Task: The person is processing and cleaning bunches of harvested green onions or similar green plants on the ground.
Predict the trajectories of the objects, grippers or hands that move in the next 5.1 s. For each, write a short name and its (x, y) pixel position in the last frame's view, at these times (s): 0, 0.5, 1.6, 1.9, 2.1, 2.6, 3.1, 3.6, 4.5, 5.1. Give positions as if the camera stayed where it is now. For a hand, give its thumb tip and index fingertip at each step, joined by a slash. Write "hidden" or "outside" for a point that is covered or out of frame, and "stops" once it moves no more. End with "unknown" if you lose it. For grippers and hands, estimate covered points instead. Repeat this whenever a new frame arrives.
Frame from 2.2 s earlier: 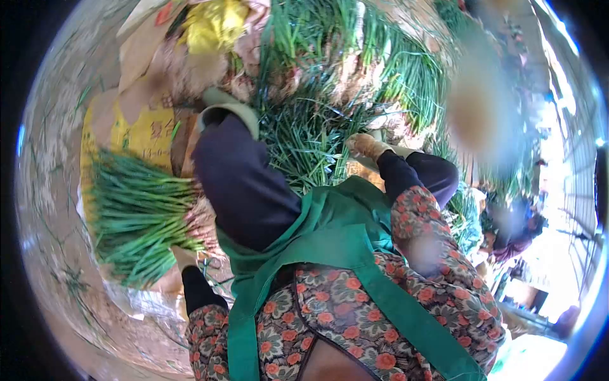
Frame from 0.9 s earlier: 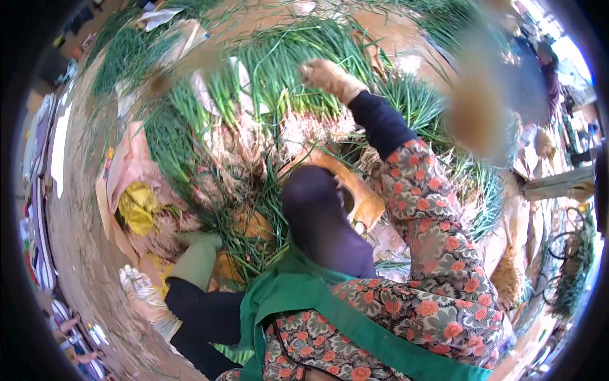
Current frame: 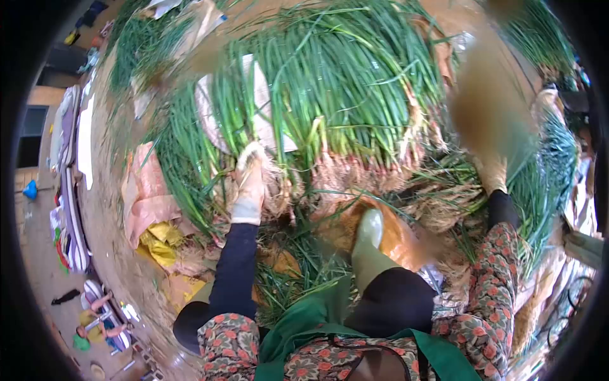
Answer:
pale pink woven sack: (233, 112) (225, 106) (211, 106) (204, 139) (160, 147) (155, 214) (156, 206) (197, 213) (197, 236) (197, 236)
large heap of green onions: (338, 105) (338, 105) (327, 93) (310, 107) (292, 113) (245, 146) (246, 144) (202, 162) (209, 188) (186, 172)
left hand: (258, 153)/(254, 144) (258, 131)/(257, 122) (221, 116)/(237, 107) (193, 134)/(219, 128) (135, 158)/(143, 147) (173, 225)/(182, 217) (178, 225)/(186, 221) (238, 214)/(249, 209) (207, 238)/(199, 232) (217, 195)/(228, 186)
right hand: (477, 159)/(484, 154) (452, 91)/(450, 88) (428, 91)/(423, 81) (413, 86)/(410, 90) (377, 104)/(369, 91) (261, 127)/(277, 125) (304, 100)/(315, 78) (255, 168)/(239, 146) (273, 236)/(280, 220) (190, 178)/(191, 161)

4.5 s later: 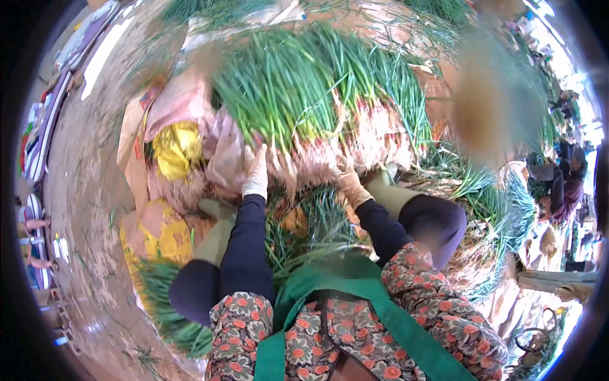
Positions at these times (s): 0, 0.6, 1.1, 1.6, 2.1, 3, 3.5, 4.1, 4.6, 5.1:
large heap of green onions: (290, 110) (317, 76) (296, 105) stops
left hand: (263, 149)/(249, 145) (326, 105)/(330, 106) (262, 181)/(265, 178) (266, 204)/(273, 198) (259, 206)/(267, 202) (255, 200)/(264, 187) (260, 204)/(269, 200) (259, 199)/(267, 199) (264, 199)/(273, 196) (259, 201)/(270, 204)
right hand: (331, 165)/(334, 159) (357, 71)/(351, 67) (380, 161)/(377, 161) (287, 137)/(292, 132) (270, 188)/(270, 184) (287, 207)/(288, 206) (279, 222)/(275, 218) (286, 198)/(293, 193) (272, 208)/(270, 203) (263, 183)/(262, 187)

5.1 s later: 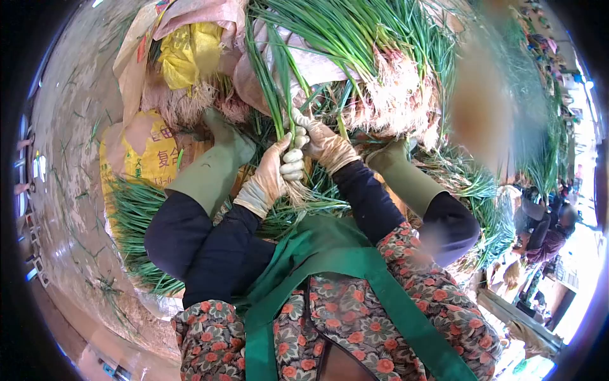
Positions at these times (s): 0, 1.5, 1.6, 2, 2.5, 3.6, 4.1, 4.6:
small bunch of green onions: (283, 129) (288, 133) (288, 132) (282, 125) (297, 132) (305, 143) (268, 127) (279, 135)
left hand: (288, 134)/(301, 141) (297, 139)/(305, 149) (296, 139)/(303, 150) (292, 131)/(303, 139) (305, 138)/(311, 139) (313, 155)/(328, 158) (277, 131)/(290, 136) (293, 139)/(302, 144)
right hand: (295, 113)/(291, 118) (308, 149)/(301, 134) (305, 151)/(300, 134) (368, 83)/(374, 81) (321, 154)/(317, 151) (318, 121)/(312, 124) (346, 100)/(348, 97) (316, 124)/(311, 129)

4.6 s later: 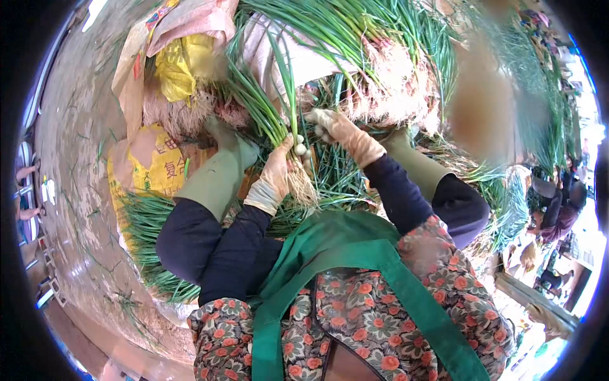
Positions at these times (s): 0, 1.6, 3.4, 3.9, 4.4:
small bunch of green onions: (277, 133) (275, 129) (290, 132) (301, 133) (300, 131)
left hand: (291, 136)/(301, 140) (286, 129)/(292, 139) (302, 140)/(309, 142) (318, 139)/(322, 130) (318, 137)/(320, 135)
right hand: (312, 120)/(308, 125) (336, 108)/(338, 106) (328, 150)/(329, 143) (333, 164)/(333, 155) (340, 139)/(346, 142)

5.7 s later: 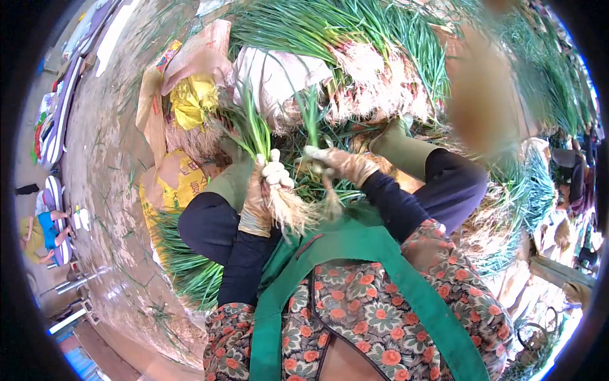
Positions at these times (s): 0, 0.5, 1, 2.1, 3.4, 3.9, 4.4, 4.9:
small bunch of green onions: (263, 152) (232, 178) (273, 160) (256, 152) (273, 117) (282, 133) (275, 129) (271, 129)
single green onion: hidden hidden hidden hidden hidden hidden (320, 87) (174, 148)
left hand: (258, 157)/(273, 151) (218, 203)/(231, 195) (293, 167)/(293, 162) (269, 148)/(275, 144) (289, 116)/(298, 116) (299, 130)/(303, 132) (296, 129)/(303, 130) (287, 126)/(292, 126)
right hand: (309, 150)/(303, 163) (313, 147)/(315, 150) (311, 143)/(305, 146) (344, 135)/(344, 142) (314, 123)/(308, 112) (309, 102)/(302, 107) (291, 108)/(290, 116) (207, 84)/(207, 69)

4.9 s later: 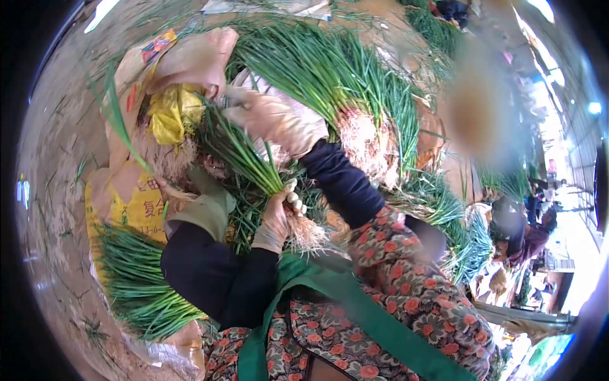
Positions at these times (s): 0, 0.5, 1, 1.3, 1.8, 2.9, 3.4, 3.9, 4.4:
small bunch of green onions: (271, 183) (275, 176) (284, 177) (277, 178) (275, 182) (273, 182) (268, 180) (275, 179) (266, 172)
single green onion: hidden hidden hidden hidden hidden (254, 136) (129, 174) stops
left hand: (289, 185)/(294, 185) (294, 176)/(298, 175) (305, 180)/(306, 184) (298, 183)/(299, 185) (293, 182)/(293, 185) (296, 194)/(299, 191) (285, 178)/(291, 177) (295, 181)/(300, 184) (277, 170)/(282, 169)
right hand: (227, 116)/(229, 94) (361, 120)/(358, 114) (313, 201)/(309, 195) (315, 161)/(314, 161) (300, 172)/(296, 163) (274, 168)/(271, 154) (320, 126)/(329, 115) (294, 164)/(296, 158) (319, 184)/(320, 180)

